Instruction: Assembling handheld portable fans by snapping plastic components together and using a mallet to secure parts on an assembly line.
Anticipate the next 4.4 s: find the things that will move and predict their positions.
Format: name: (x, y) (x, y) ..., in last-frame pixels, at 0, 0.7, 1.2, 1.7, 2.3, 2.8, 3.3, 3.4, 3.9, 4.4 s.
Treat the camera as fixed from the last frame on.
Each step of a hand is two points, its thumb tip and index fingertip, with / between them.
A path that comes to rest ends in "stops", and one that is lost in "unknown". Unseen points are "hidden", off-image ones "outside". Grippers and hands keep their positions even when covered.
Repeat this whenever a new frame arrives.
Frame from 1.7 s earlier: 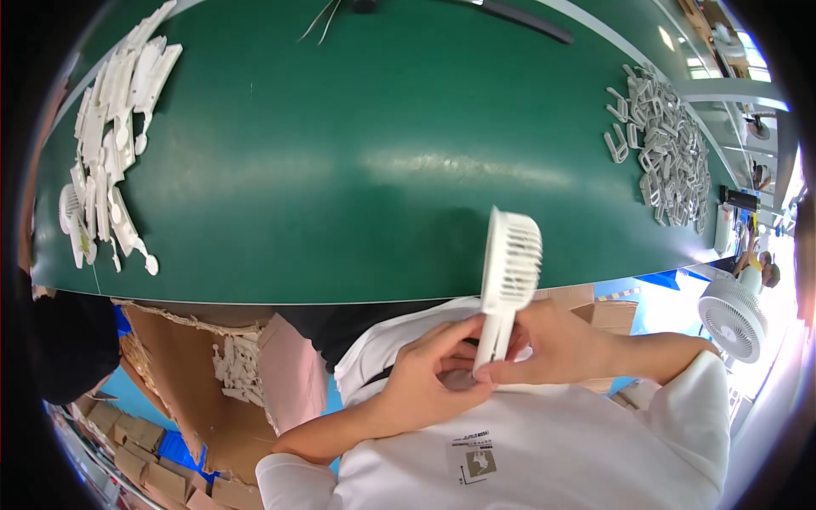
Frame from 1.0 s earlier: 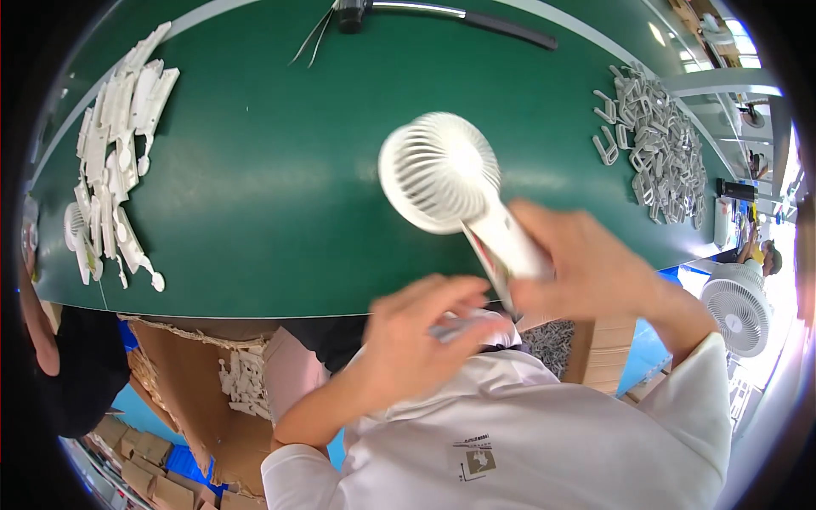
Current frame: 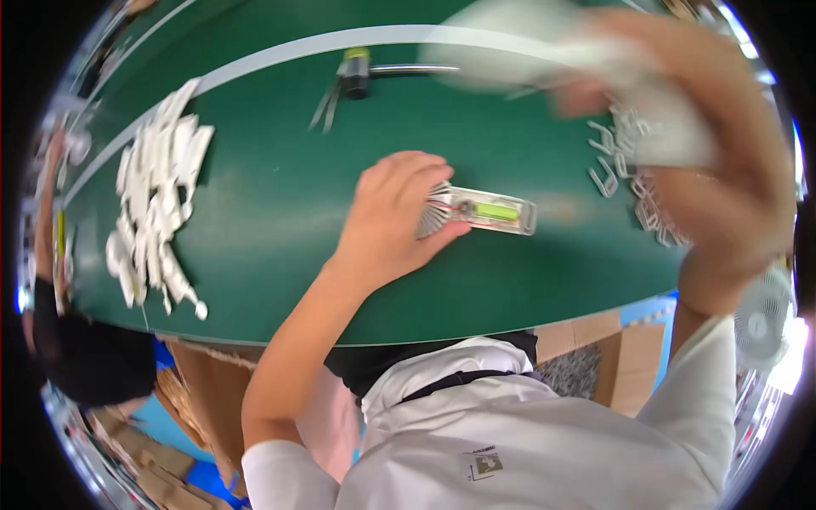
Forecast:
white handheld fan: (464, 208) (456, 214) (432, 211) (418, 206) (415, 212) (417, 212) (421, 209) (424, 208) (442, 219) (452, 218)
white fan handle cover: (599, 70) (505, 176) (451, 218) (450, 222) (466, 206) (467, 194) (463, 192) (459, 190) (517, 159) (434, 182)
left hand: (449, 229)/(437, 174) (440, 238)/(449, 235) (430, 234)/(442, 228) (422, 247)/(437, 234) (424, 265)/(437, 233) (426, 265)/(444, 230) (432, 264)/(446, 230) (434, 263)/(445, 230) (439, 269)/(444, 247) (436, 268)/(443, 251)
right hand: (595, 167)/(549, 96) (496, 210)/(498, 186) (465, 235)/(457, 198) (467, 241)/(458, 200) (478, 230)/(465, 192) (459, 223)/(458, 195) (444, 217)/(451, 197) (446, 217)/(454, 194) (493, 203)/(480, 177) (435, 173)/(426, 162)

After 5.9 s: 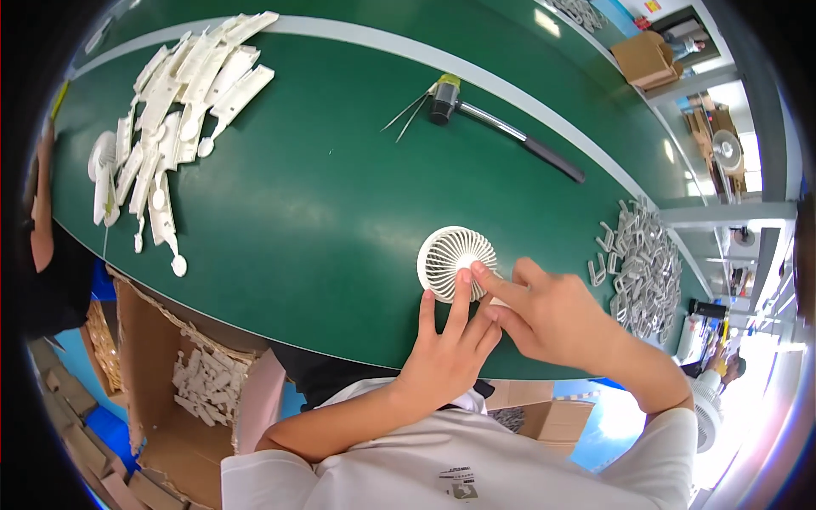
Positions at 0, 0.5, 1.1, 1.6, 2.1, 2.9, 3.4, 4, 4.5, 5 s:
white handheld fan: (472, 278) (499, 286) (497, 282) (496, 292) (488, 326) (482, 336) (510, 285) (474, 226) (543, 61) (479, 14)
white fan handle cover: (495, 300) (508, 291) (491, 298) (481, 294) (484, 327) (480, 340) (498, 295) (507, 265) hidden hidden
white handheld fan: (103, 172) (103, 172) (103, 172) (103, 172) (103, 172) (103, 172) (103, 172) (103, 172) (103, 172) (121, 162)
left hand: (482, 342)/(486, 313) (479, 326)/(487, 284) (472, 303)/(494, 282) (466, 299)/(477, 279) (453, 350)/(462, 285) (424, 350)/(446, 292) (468, 306)/(466, 242) (485, 243)/(454, 173) (93, 215)/(87, 173) (110, 180)/(125, 125)
right hand: (497, 315)/(476, 269) (512, 321)/(518, 267) (498, 319)/(499, 283) (487, 311)/(489, 284) (477, 346)/(491, 312) (486, 360)/(489, 332) (488, 322)/(481, 273) (488, 284)/(481, 233) (552, 87)/(560, 63) (204, 267)/(186, 184)

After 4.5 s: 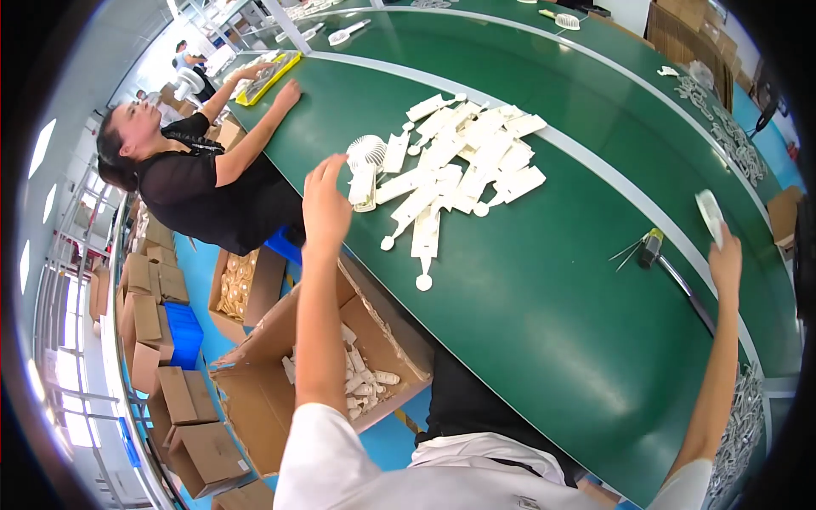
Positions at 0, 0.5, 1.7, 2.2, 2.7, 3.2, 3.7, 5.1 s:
white handheld fan: (711, 217) (629, 138) stops
white handheld fan: (365, 167) (368, 165) (606, 366) (612, 362) (611, 365) (616, 369) (617, 373) (614, 366)
grey U-shaped clip: hidden (701, 414) (690, 375) (684, 398) (672, 401) hidden hidden hidden
left hand: (333, 191)/(344, 157) (349, 173)/(381, 138) (587, 374)/(620, 341) (591, 368)/(619, 345) (591, 371)/(620, 347) (600, 386)/(627, 345) (610, 391)/(634, 353) (604, 374)/(614, 363)
right hand: (713, 242)/(722, 219) (429, 290)/(446, 224) (655, 384)/(673, 359) (634, 397)/(647, 369) (620, 403)/(638, 363) (616, 398)/(642, 371) (622, 398)/(646, 369) (618, 388)/(626, 376)

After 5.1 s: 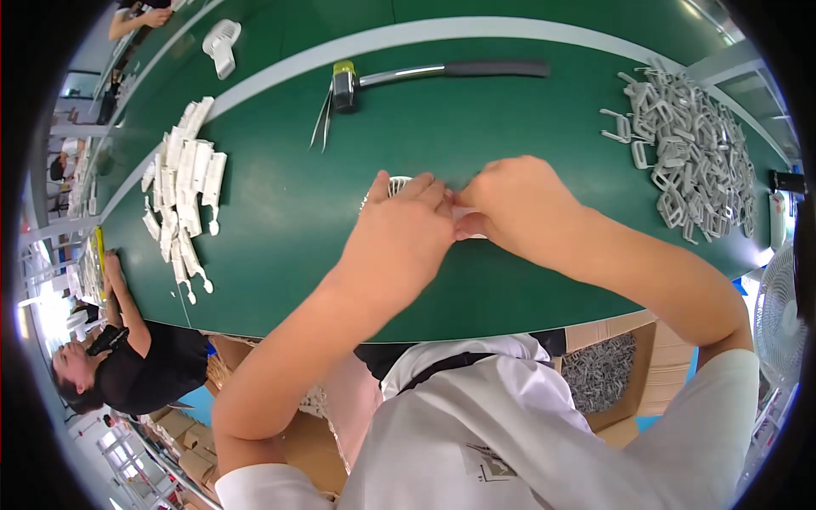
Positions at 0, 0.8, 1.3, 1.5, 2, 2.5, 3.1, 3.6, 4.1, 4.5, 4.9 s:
white handheld fan: (440, 214) (420, 227) (386, 214) (407, 198) (432, 159) (427, 196) (386, 202) (338, 239) (318, 240) (244, 136) outside
grey U-shaped clip: hidden (512, 244) (514, 228) (514, 221) (538, 149) hidden hidden hidden (434, 265) hidden hidden
left hand: (430, 235)/(437, 211) (401, 195)/(395, 173) (420, 225)/(408, 194) (430, 218)/(424, 187) (455, 245)/(413, 140) (448, 226)/(392, 174) (385, 201)/(330, 172) (218, 208)/(259, 170) (242, 210)/(267, 187) (255, 138)/(236, 130) (189, 148)/(173, 139)
right hand: (466, 232)/(469, 209) (397, 140)/(409, 117) (463, 235)/(450, 203) (460, 242)/(453, 193) (500, 150)/(498, 140) (434, 247)/(445, 184) (454, 227)/(451, 189) (414, 288)/(397, 248) (431, 295)/(418, 236) (511, 119)/(486, 131) outside

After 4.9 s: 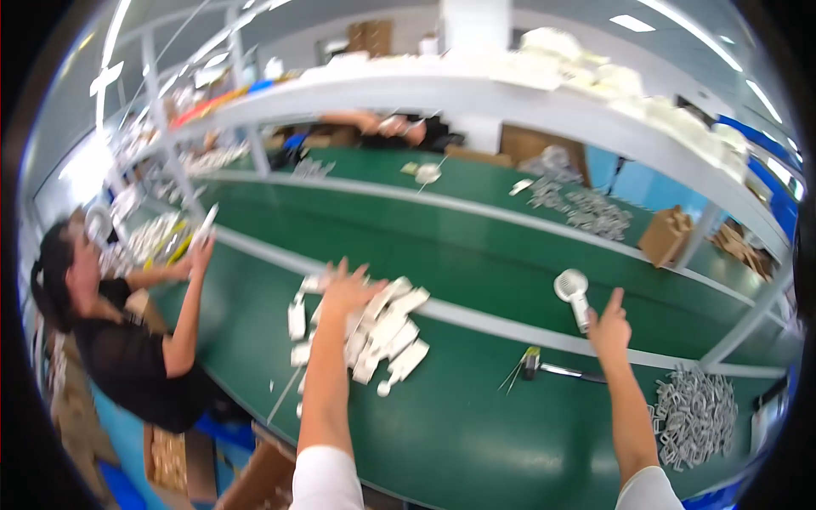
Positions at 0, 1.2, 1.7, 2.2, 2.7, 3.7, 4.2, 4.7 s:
open white fan with green battery: hidden (495, 65) (581, 101) (518, 336) (558, 343) stops
open white fan with green battery: hidden hidden hidden hidden hidden (642, 106) (574, 274) (468, 373)
open white fan with green battery: hidden (714, 151) (714, 151) (714, 151) (714, 151) (714, 151) (698, 246) (518, 348)
mallet with black grip: (571, 372) (571, 372) (571, 372) (583, 375) (604, 401) stops
left hand: (385, 292)/(369, 267) (479, 68)/(475, 34) (541, 117)/(557, 77) (471, 328)/(496, 318) (461, 317)/(493, 310) (639, 151)/(645, 99) (514, 288)/(541, 248) (449, 384)/(450, 361)
right hand: (590, 311)/(620, 290) (689, 334)/(698, 313) (650, 396)/(655, 385) (566, 386)/(568, 369) (550, 393)/(542, 375) (713, 280)/(735, 236) (691, 260)/(696, 202) (504, 337)/(514, 303)

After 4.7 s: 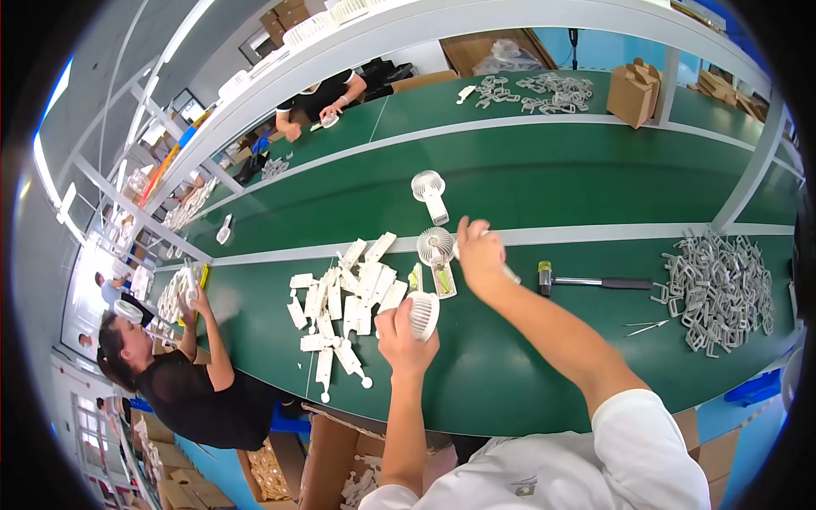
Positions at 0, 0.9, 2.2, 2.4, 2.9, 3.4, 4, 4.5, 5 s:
open white fan with green battery: (420, 306) (496, 283) (485, 284) stops
open white fan with green battery: (485, 259) (439, 272) stops
stacked pair of open white fans: outside outside outside outside (647, 190) (457, 362) (378, 326) (384, 329) (384, 329)
stacked pair of open white fans: hidden hidden hidden hidden hidden hidden hidden (292, 38) (372, 225)
left hand: (424, 319)/(409, 299) (477, 307)/(489, 284) outside outside (469, 128)/(585, 157) (458, 379)/(448, 340) (389, 332)/(340, 300) (324, 25)/(287, 5) (387, 247)/(376, 209)
right hand: (473, 252)/(467, 217) (528, 289)/(504, 254) outside outside (686, 274)/(704, 149) (500, 348)/(475, 292) (515, 356)/(504, 334) (523, 374)/(515, 367) (554, 313)/(549, 298)

